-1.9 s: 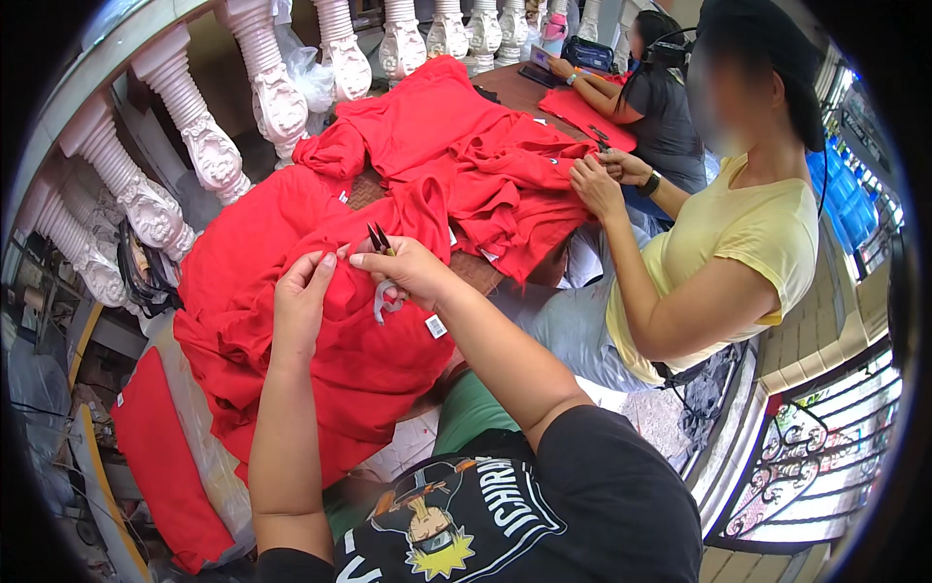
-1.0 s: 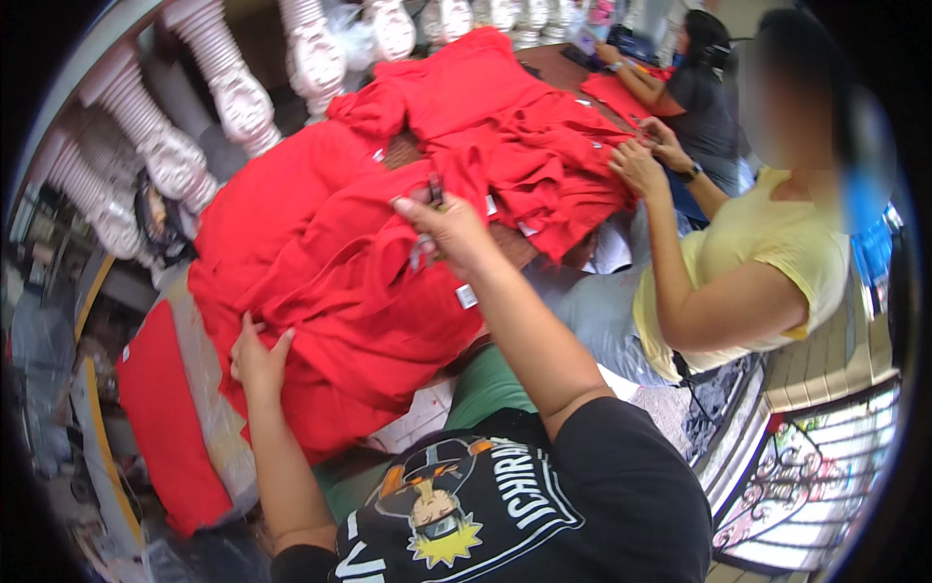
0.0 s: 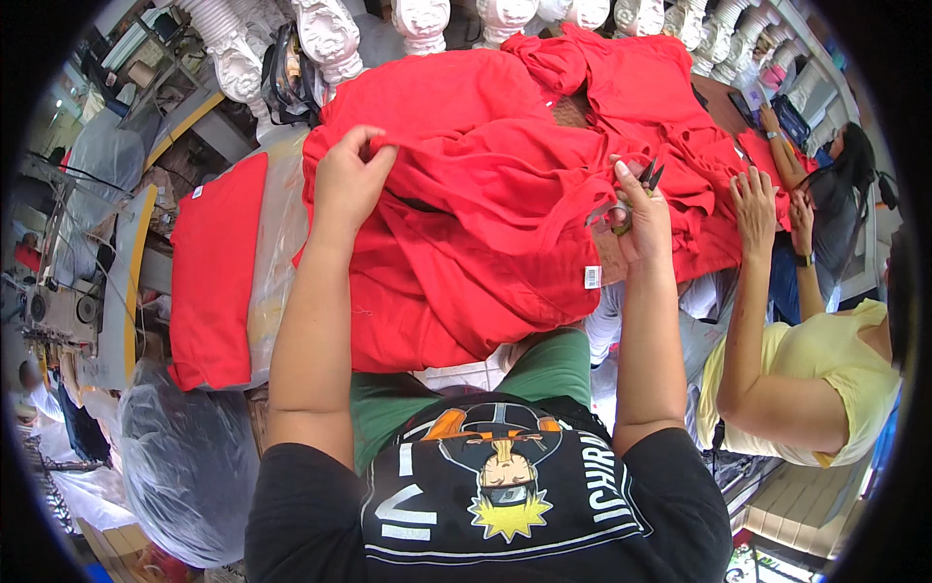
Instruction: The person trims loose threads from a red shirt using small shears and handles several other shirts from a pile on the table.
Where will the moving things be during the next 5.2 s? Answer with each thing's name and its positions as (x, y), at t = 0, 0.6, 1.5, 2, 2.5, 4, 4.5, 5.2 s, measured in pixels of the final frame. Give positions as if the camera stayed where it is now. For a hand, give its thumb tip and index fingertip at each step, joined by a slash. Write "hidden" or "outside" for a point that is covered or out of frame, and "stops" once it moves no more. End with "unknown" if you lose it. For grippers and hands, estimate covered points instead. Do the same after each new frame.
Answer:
small thread snips: (647, 182) (644, 182) (624, 198) (550, 223) (539, 227) (541, 228) (560, 228) (648, 478)
red sleeveless shirt: (488, 175) (481, 146) (506, 168) (545, 163) (538, 162) (540, 164) (519, 176) (519, 182)
left hand: (392, 149)/(386, 140) (370, 81)/(362, 68) (430, 234)/(423, 224) (472, 249)/(471, 231) (472, 252)/(468, 235) (467, 244)/(465, 219) (446, 259)/(449, 219) (453, 278)/(453, 248)
right hand: (618, 167)/(613, 162) (615, 169)/(610, 163) (595, 184)/(595, 188) (521, 219)/(521, 221) (512, 226)/(514, 227) (512, 225)/(516, 227) (533, 227)/(532, 226) (676, 547)/(650, 544)

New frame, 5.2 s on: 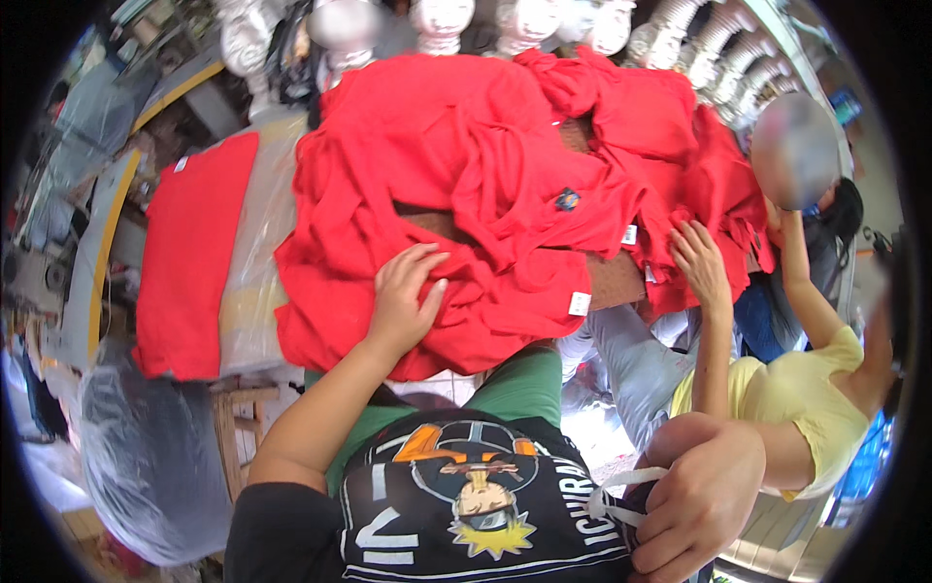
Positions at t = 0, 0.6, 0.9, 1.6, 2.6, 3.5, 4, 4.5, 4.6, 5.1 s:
small thread snips: (641, 498) (534, 248) (556, 245) (572, 243) (567, 239) (566, 240) (565, 240) (562, 242) (567, 247) (570, 244)
red sleeveless shirt: (517, 197) (534, 175) (537, 170) (558, 149) (581, 147) (572, 151) (568, 154) (519, 182) (525, 189) (525, 188)
left hand: (438, 287)/(442, 257) (486, 235)/(501, 221) (507, 197)/(515, 192) (632, 64)/(623, 64) (655, 67)/(640, 66) (645, 68)/(630, 68) (638, 71)/(624, 70) (126, 161)/(112, 157) (122, 208)/(118, 216) (168, 197)/(160, 228)
right hand: (668, 561)/(644, 559) (528, 243)/(526, 230) (549, 234)/(551, 217) (559, 228)/(569, 231) (559, 225)/(568, 233) (556, 225)/(567, 234) (556, 225)/(567, 233) (549, 226)/(560, 235) (554, 229)/(565, 239) (557, 229)/(566, 237)

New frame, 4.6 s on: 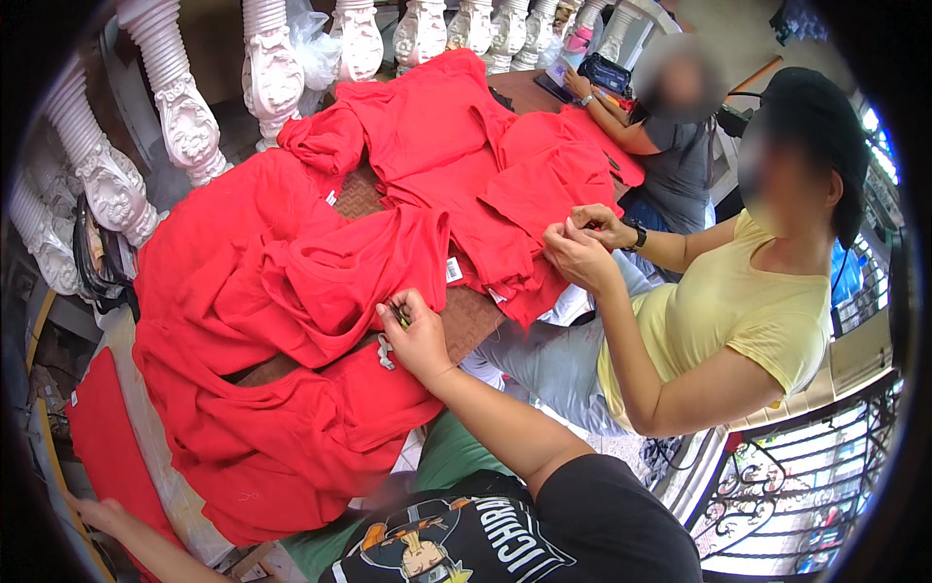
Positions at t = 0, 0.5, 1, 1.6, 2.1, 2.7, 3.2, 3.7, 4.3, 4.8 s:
small thread snips: (400, 316) (403, 311) (425, 305) (327, 184) (551, 576) (311, 416) (311, 382) (423, 236) (419, 276) (433, 276)
red sleeveless shirt: (335, 280) (341, 275) (352, 264) (311, 210) (333, 254) stops
red sleeveless shirt: (299, 437) (299, 437) (299, 437) (172, 450) (291, 427) (279, 426) (241, 418) (293, 402) (309, 394) (309, 400)
left hand: (57, 476)/(59, 478) (78, 458)/(90, 476) (87, 426)/(74, 418) (97, 331)/(91, 314) (263, 444)/(247, 417) (263, 445)/(245, 421) (148, 346)/(149, 340) (200, 402)/(207, 379) (225, 422)/(219, 395) (234, 421)/(222, 394)
right hand: (379, 308)/(395, 309) (382, 304)/(397, 306) (404, 294)/(411, 298) (292, 206)/(308, 166) outside (309, 432)/(270, 412) (304, 393)/(300, 376) (414, 238)/(399, 214) (401, 281)/(384, 270) (411, 276)/(399, 268)

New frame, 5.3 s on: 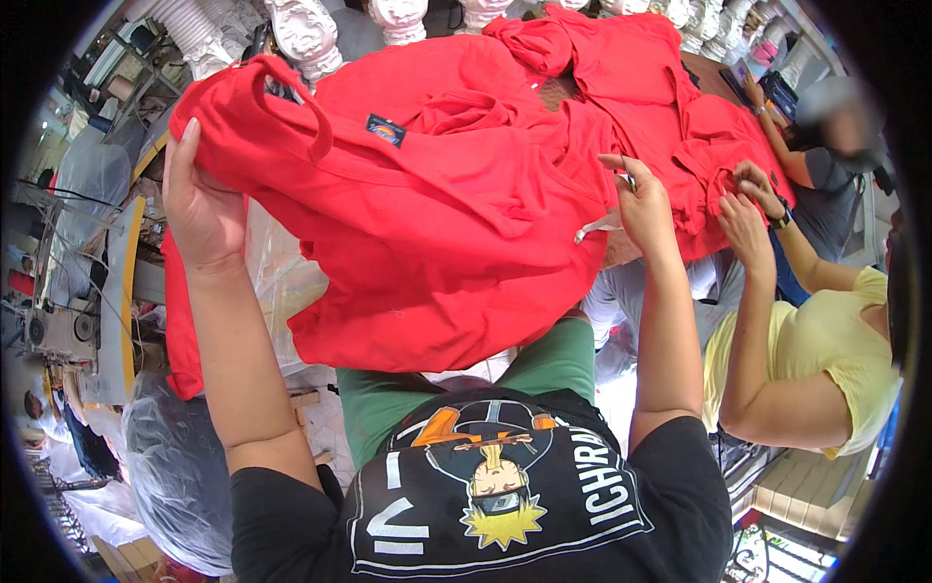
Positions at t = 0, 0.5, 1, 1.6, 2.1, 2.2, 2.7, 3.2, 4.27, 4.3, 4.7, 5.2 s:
small thread snips: (628, 181) (600, 214) (548, 224) (476, 300) (485, 293) (504, 271) (513, 257) (493, 271) (495, 265) (495, 267) (497, 254) (520, 251)
red sleeveless shirt: (422, 219) (405, 207) (420, 267) (395, 290) (386, 284) (383, 282) (381, 278) stops
left hand: (186, 129)/(202, 97) (160, 143)/(165, 123) (281, 246)/(272, 237) (304, 245)/(291, 238) (441, 264)/(434, 253) (451, 262)/(449, 251) (462, 266)/(468, 262) (470, 276)/(466, 268) (450, 257)/(452, 259) (451, 257)/(452, 260) (433, 243)/(438, 245) (452, 220)/(455, 208)
right hand: (617, 178)/(605, 159) (576, 215)/(587, 201) (523, 222)/(531, 217) (474, 302)/(467, 283) (474, 293)/(471, 274) (475, 275)/(470, 251) (492, 266)/(487, 251) (493, 275)/(482, 252) (487, 291)/(481, 263) (488, 289)/(482, 263) (482, 281)/(489, 250) (481, 257)/(478, 252)

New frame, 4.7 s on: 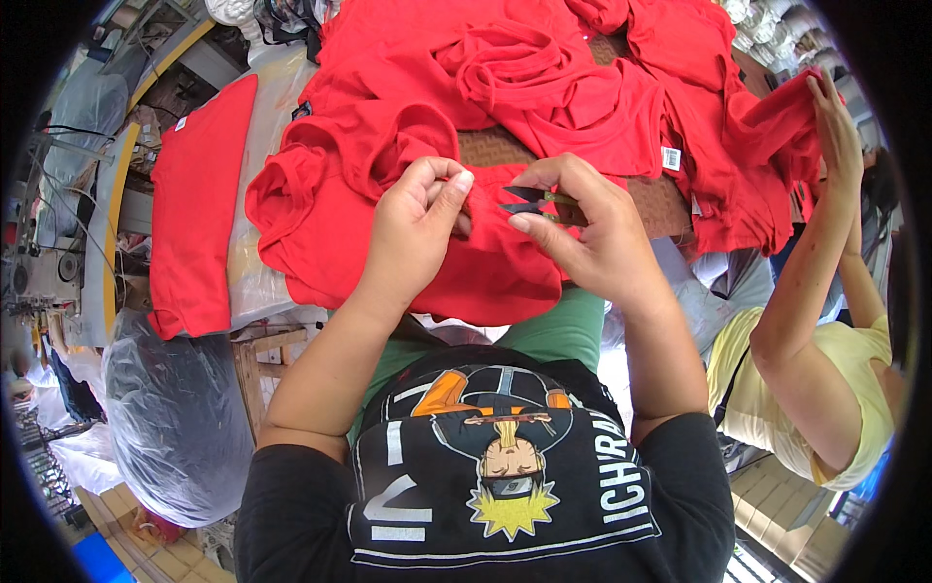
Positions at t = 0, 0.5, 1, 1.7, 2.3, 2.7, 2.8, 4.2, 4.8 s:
small thread snips: (542, 203) (565, 204) (566, 197) (570, 210) (577, 219) (572, 214) (563, 213) (540, 192) (720, 145)
red sleeveless shirt: (390, 216) (391, 215) (395, 211) (394, 211) (398, 214) (398, 216) (398, 217) (425, 228) (513, 151)
left hand: (465, 179)/(469, 182) (495, 155)/(499, 142) (521, 210)/(518, 174) (503, 213)/(497, 168) (515, 197)/(499, 204) (524, 189)/(506, 200) (526, 189)/(510, 201) (386, 187)/(375, 151) (545, 350)/(564, 339)
right hand: (520, 232)/(533, 197) (520, 204)/(516, 198) (533, 188)/(517, 197) (528, 208)/(516, 199) (528, 222)/(533, 210) (561, 225)/(567, 205) (555, 220)/(560, 206) (521, 192)/(513, 164) (713, 146)/(708, 124)

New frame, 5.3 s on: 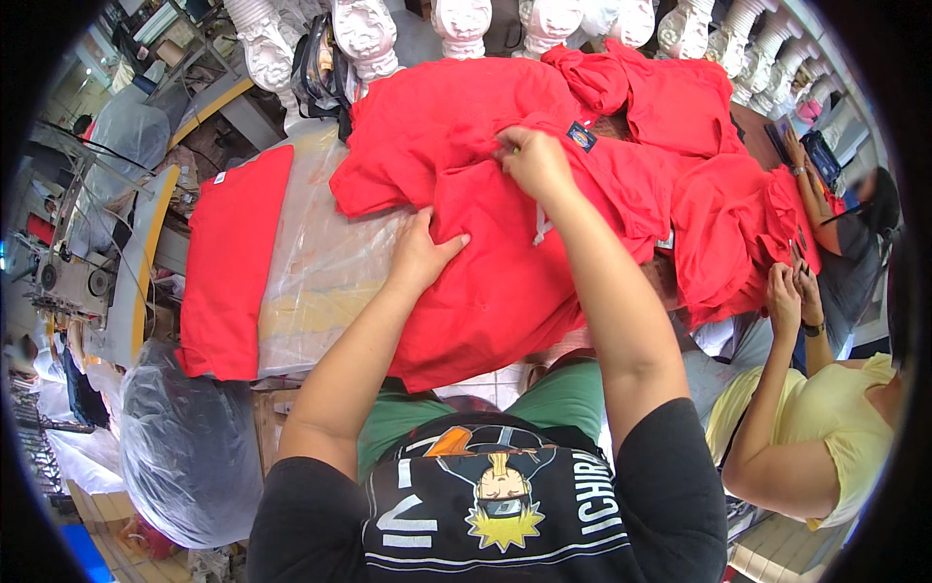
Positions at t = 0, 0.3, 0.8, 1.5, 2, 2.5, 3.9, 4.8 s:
small thread snips: (510, 149) (753, 131) (627, 279) (540, 320) (504, 334) (596, 296) (555, 300) (562, 301)
red sleeveless shirt: (517, 255) (520, 230) (542, 266) (539, 262) (531, 264) (537, 266) (547, 256) (548, 255)
left hand: (462, 237)/(435, 209) (400, 217)/(386, 205) (473, 324)/(476, 309) (473, 304)/(474, 311) (470, 304)/(476, 318) (481, 384)/(488, 358) (521, 303)/(519, 286) (517, 309)/(519, 291)
right hand: (504, 147)/(506, 122) (733, 118)/(734, 104) (605, 271)/(604, 257) (531, 336)/(540, 307) (506, 348)/(511, 331) (577, 307)/(591, 279) (532, 296)/(536, 313) (537, 301)/(537, 312)

